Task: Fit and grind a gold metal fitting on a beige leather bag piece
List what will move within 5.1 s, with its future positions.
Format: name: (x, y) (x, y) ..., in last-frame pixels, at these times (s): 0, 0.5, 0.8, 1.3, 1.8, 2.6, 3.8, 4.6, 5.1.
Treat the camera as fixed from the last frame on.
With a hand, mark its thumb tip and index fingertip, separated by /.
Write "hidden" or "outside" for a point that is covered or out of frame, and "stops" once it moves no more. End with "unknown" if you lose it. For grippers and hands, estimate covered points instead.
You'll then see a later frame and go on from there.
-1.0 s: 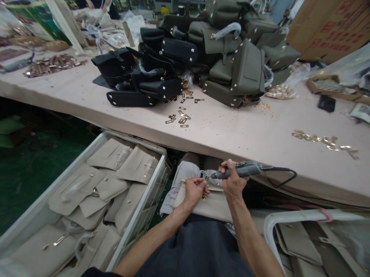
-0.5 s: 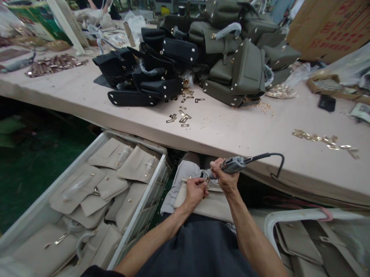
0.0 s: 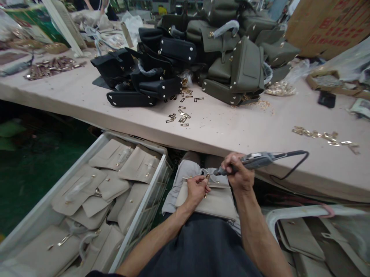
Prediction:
grey corded electric rotary tool: (249, 162) (290, 139) (278, 121) (265, 118) stops
beige leather bag with gold fitting: (209, 200) (209, 196) (207, 196) (211, 192) stops
right hand: (232, 159)/(234, 164) (288, 131)/(283, 137) (280, 109)/(277, 115) (264, 108)/(265, 113) stops

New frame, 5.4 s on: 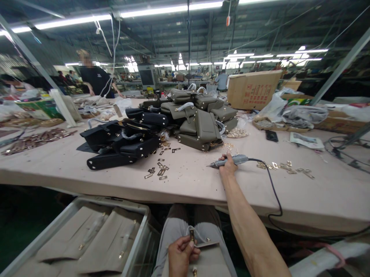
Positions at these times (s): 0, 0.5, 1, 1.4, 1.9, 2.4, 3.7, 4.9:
grey corded electric rotary tool: (230, 161) (232, 161) (231, 160) (230, 160) (231, 161) (232, 160) (213, 230) (192, 227)
beige leather bag with gold fitting: (201, 263) (201, 264) (202, 264) (201, 262) (201, 262) (201, 263) outside outside
left hand: (194, 239)/(193, 239) (195, 239)/(193, 239) (195, 239)/(193, 239) (195, 238)/(194, 238) (195, 237)/(193, 238) (195, 238)/(193, 238) (194, 243)/(194, 239) (194, 247)/(195, 244)
right hand: (228, 151)/(229, 156) (229, 152)/(230, 158) (229, 151)/(231, 156) (228, 150)/(229, 156) (231, 151)/(230, 157) (231, 151)/(230, 157) (201, 221)/(205, 225) (178, 235)/(185, 236)

